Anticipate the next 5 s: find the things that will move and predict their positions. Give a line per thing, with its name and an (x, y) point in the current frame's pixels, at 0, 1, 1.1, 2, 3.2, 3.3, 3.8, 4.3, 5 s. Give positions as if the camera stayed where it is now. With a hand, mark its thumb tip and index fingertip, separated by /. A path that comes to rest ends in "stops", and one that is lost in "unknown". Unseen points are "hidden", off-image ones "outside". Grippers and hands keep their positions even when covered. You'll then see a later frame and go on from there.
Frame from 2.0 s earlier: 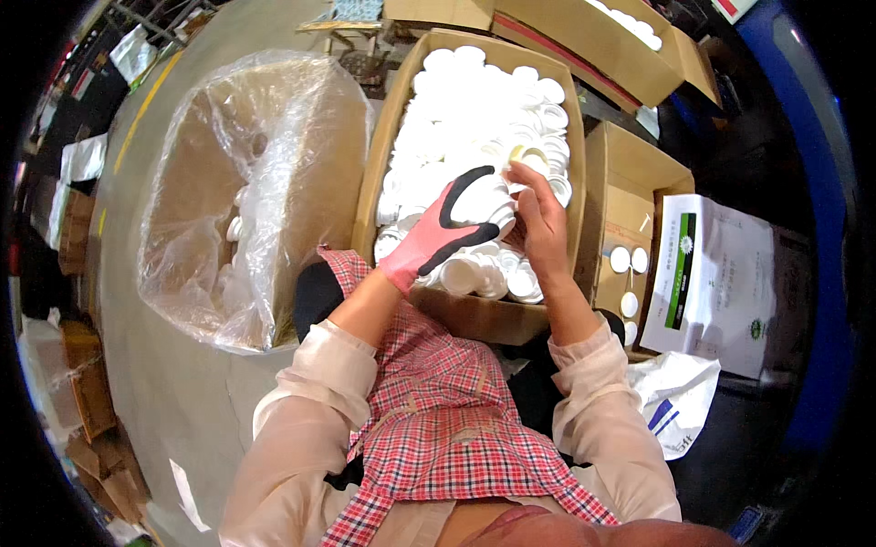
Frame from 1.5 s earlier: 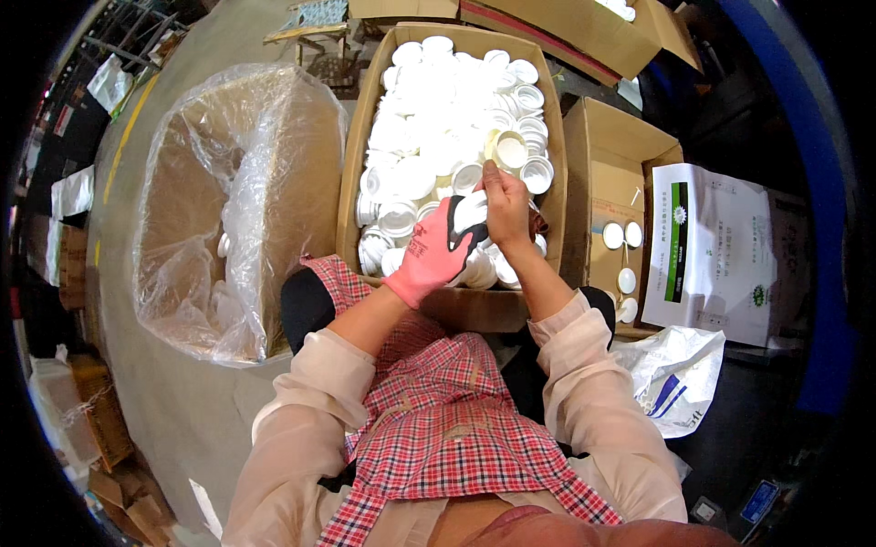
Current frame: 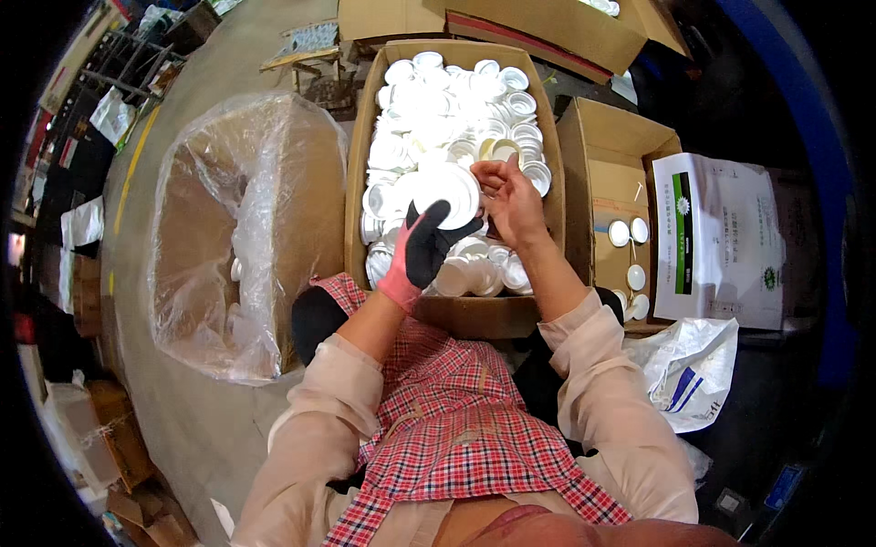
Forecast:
dark brown cloth: (493, 228) (465, 192) (456, 206) (476, 211) stops
stack of white plastic lids: (446, 196) (461, 220) (465, 247) hidden hidden hidden hidden hidden hidden
stack of white plastic lids: hidden hidden hidden (419, 194) (413, 202) (422, 198) (442, 207) (435, 209) (461, 209)
left hand: (445, 209)/(450, 186) (478, 250)/(454, 202) (479, 269)/(451, 213) (309, 195)/(336, 185) (439, 222)/(403, 170) (449, 225)/(412, 171) (456, 232)/(437, 178) (454, 234)/(435, 176) (464, 229)/(450, 205)
right hand: (516, 154)/(477, 167) (489, 217)/(484, 207) (466, 237)/(458, 232) (426, 199)/(424, 176) (458, 198)/(458, 161) (462, 213)/(466, 163) (453, 236)/(445, 187) (452, 237)/(437, 189) (478, 174)/(483, 189)

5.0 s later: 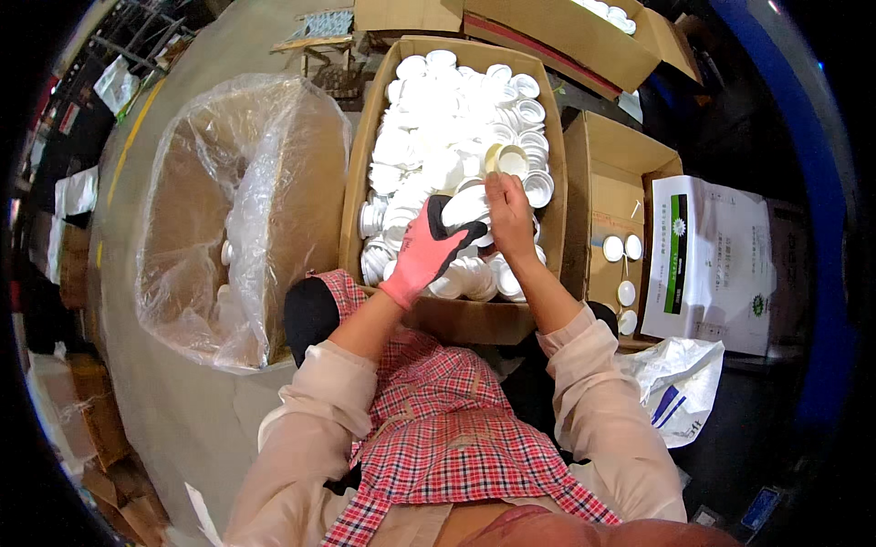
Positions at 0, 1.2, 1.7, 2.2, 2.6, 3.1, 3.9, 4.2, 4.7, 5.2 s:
stack of white plastic lids: (467, 212) (466, 203) (443, 193) hidden hidden hidden hidden hidden hidden hidden
stack of white plastic lids: hidden hidden hidden hidden (503, 162) (390, 189) (447, 200) stops
left hand: (468, 232)/(456, 206) (448, 209)/(448, 187) (439, 216)/(420, 177) (328, 174)/(362, 155) (374, 169)/(398, 165) (349, 169)/(403, 150) (412, 188)/(434, 161) (455, 224)/(444, 168) (438, 203)/(438, 164) (462, 225)/(447, 171)
right hand: (488, 179)/(490, 194) (533, 166)/(482, 178) (525, 163)/(490, 178) (535, 194)/(538, 167) (508, 165)/(513, 160) (479, 193)/(474, 176) (457, 236)/(466, 177) (454, 234)/(466, 180) (447, 235)/(458, 180) (458, 226)/(462, 179)

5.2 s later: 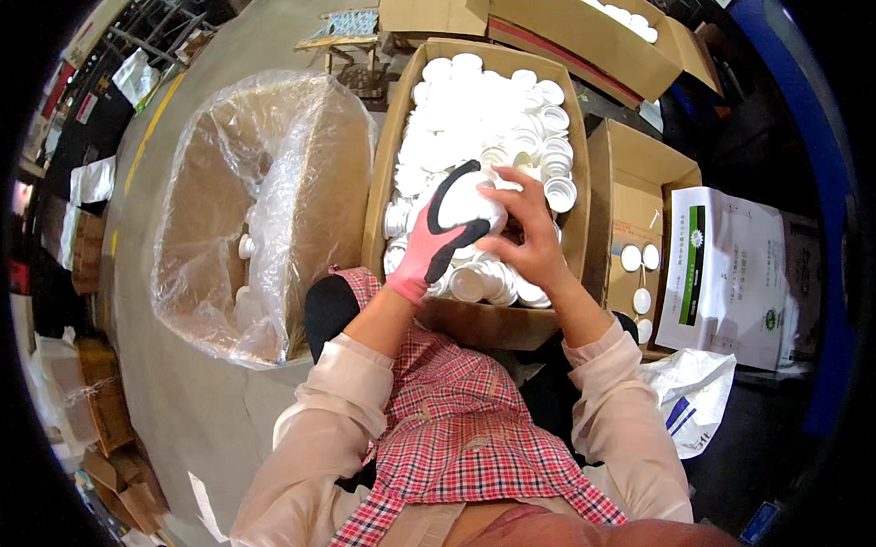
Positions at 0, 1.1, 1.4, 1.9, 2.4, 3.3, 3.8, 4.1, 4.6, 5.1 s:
stack of white plastic lids: (472, 204) (492, 237) (486, 204) (491, 218) (291, 159) hidden hidden hidden hidden hidden
stack of white plastic lids: hidden hidden hidden hidden hidden (406, 172) (453, 197) (473, 198) stops
left hand: (488, 229)/(474, 175) (490, 249)/(478, 221) (484, 230)/(465, 193) (497, 243)/(471, 203) (276, 208)/(317, 160) (347, 166)/(394, 145) (415, 184)/(454, 171) (465, 209)/(458, 161) (478, 220)/(465, 170) (477, 216)/(466, 169)
right hand: (485, 230)/(491, 183) (498, 191)/(496, 213) (525, 172)/(496, 193) (530, 170)/(504, 198) (535, 173)/(522, 184) (473, 232)/(481, 228) (489, 231)/(498, 189) (485, 234)/(499, 178) (476, 232)/(488, 179) (471, 239)/(479, 184)

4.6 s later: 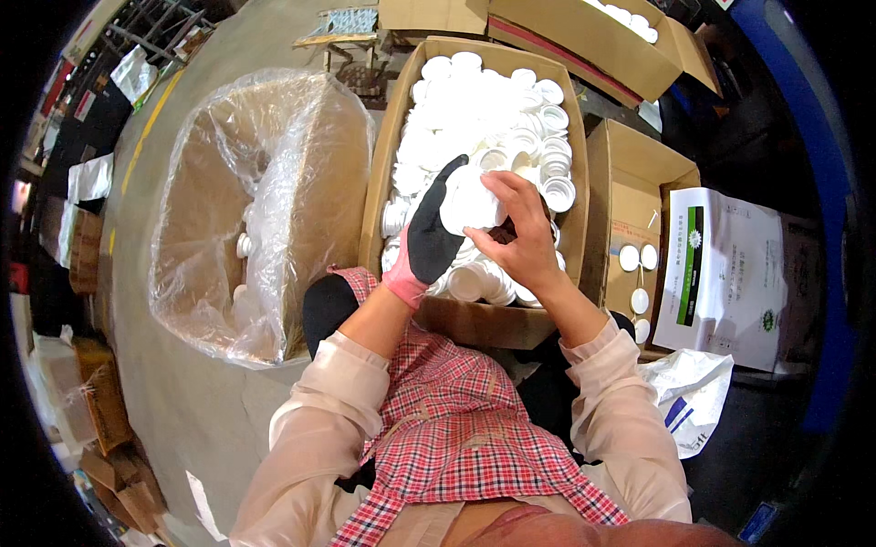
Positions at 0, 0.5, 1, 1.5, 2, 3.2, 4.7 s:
stack of white plastic lids: (471, 201) (468, 197) (492, 224) (477, 202) (489, 206) hidden hidden
stack of white plastic lids: hidden hidden hidden hidden hidden (467, 124) (463, 203)
left hand: (478, 220)/(465, 169) (477, 216)/(466, 169) (492, 239)/(483, 209) (471, 205)/(471, 198) (490, 227)/(475, 193) (365, 173)/(382, 160) (478, 226)/(461, 171)
right hand: (475, 232)/(488, 179) (471, 239)/(479, 184) (517, 179)/(502, 203) (541, 156)/(503, 172) (556, 168)/(507, 187) (467, 148)/(468, 121) (518, 181)/(503, 169)

